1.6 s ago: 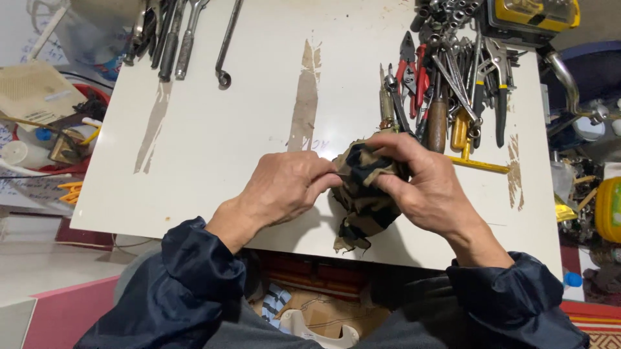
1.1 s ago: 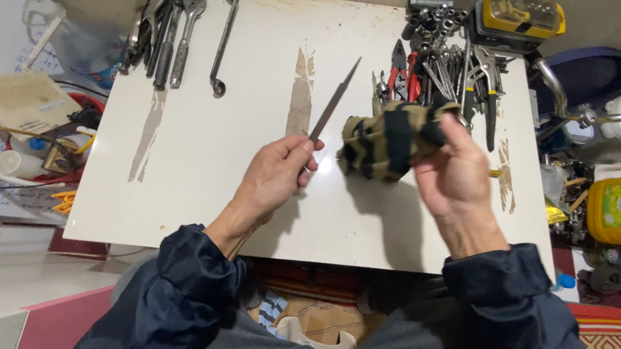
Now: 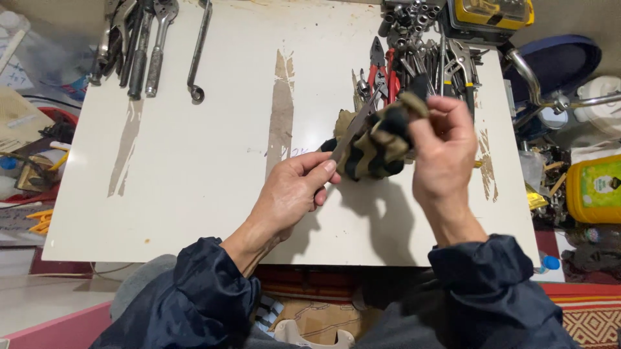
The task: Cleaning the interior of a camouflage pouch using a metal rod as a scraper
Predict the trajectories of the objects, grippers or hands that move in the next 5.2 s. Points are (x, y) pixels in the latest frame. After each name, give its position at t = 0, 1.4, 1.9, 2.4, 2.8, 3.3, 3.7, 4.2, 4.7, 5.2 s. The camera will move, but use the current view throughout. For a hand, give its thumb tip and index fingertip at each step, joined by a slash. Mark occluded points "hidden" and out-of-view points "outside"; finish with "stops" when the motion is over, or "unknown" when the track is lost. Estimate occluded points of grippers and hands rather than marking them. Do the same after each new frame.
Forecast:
camouflage cloth pouch: (376, 141) (354, 137) (333, 149) (361, 137) (354, 143) (359, 141) (360, 136) (380, 135) (357, 142) (350, 147)
flat metal file rod: (341, 148) (343, 158) (325, 163) (345, 159) (339, 157) (346, 162) (349, 164) (347, 166) (345, 164) (342, 164)
left hand: (330, 162)/(338, 157) (327, 164)/(339, 165) (320, 162)/(333, 165) (331, 164)/(342, 163) (329, 160)/(340, 159) (332, 167)/(343, 163) (335, 169)/(348, 167) (331, 168)/(347, 165) (333, 165)/(345, 158) (334, 164)/(346, 156)
right hand: (409, 114)/(419, 101) (383, 121)/(382, 107) (335, 158)/(334, 144) (395, 111)/(396, 101) (383, 123)/(384, 111) (394, 113)/(395, 103) (392, 110)/(394, 101) (426, 96)/(435, 94) (379, 118)/(400, 99) (376, 124)/(380, 120)

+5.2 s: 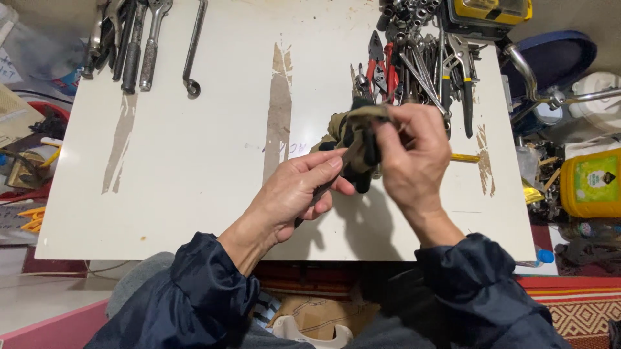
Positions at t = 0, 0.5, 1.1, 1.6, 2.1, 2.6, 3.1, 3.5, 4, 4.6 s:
camouflage cloth pouch: (354, 142) (364, 136) (371, 136) (370, 135) (358, 142) (354, 146) (366, 141) (345, 144) (353, 141) (366, 142)
flat metal file rod: (345, 159) (353, 162) (360, 164) (355, 164) (334, 166) (338, 168) (347, 167) (333, 170) (343, 158) (350, 160)
left hand: (338, 159)/(349, 151) (342, 164)/(354, 155) (350, 168)/(361, 164) (342, 166)/(352, 172) (332, 152)/(347, 154) (335, 155)/(346, 158) (340, 159)/(351, 161) (333, 154)/(344, 153) (335, 160)/(343, 154) (344, 169)/(346, 158)
right hand: (380, 119)/(384, 115) (399, 112)/(408, 103) (404, 106)/(419, 102) (404, 110)/(421, 100) (371, 127)/(380, 117) (374, 127)/(378, 117) (404, 106)/(408, 98) (355, 146)/(354, 136) (369, 134)/(370, 126) (402, 121)/(401, 113)

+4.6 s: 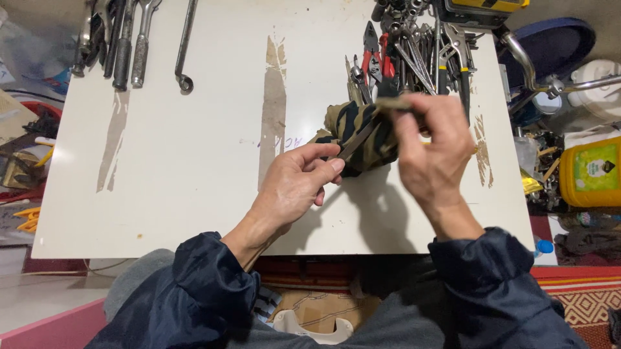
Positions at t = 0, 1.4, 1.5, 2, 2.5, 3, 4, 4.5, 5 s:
camouflage cloth pouch: (362, 134) (346, 140) (352, 140) (370, 133) (368, 136) (374, 164) (343, 186) stops
flat metal file rod: (345, 153) (341, 154) (343, 155) (346, 157) (350, 161) (341, 174) (291, 112) (233, 83) (136, 66)
left hand: (339, 162)/(342, 151) (336, 162)/(338, 149) (337, 163)/(340, 150) (341, 167)/(344, 152) (340, 172)/(346, 157) (332, 169)/(353, 163) (310, 127)/(319, 126) (240, 96)/(249, 94) (146, 97)/(137, 87)
right hand: (398, 112)/(397, 103) (363, 122)/(363, 115) (379, 111)/(379, 105) (414, 95)/(414, 87) (418, 101)/(414, 93) (404, 142)/(409, 130) (351, 164)/(357, 154) (348, 174)/(349, 163) (346, 175)/(348, 168)

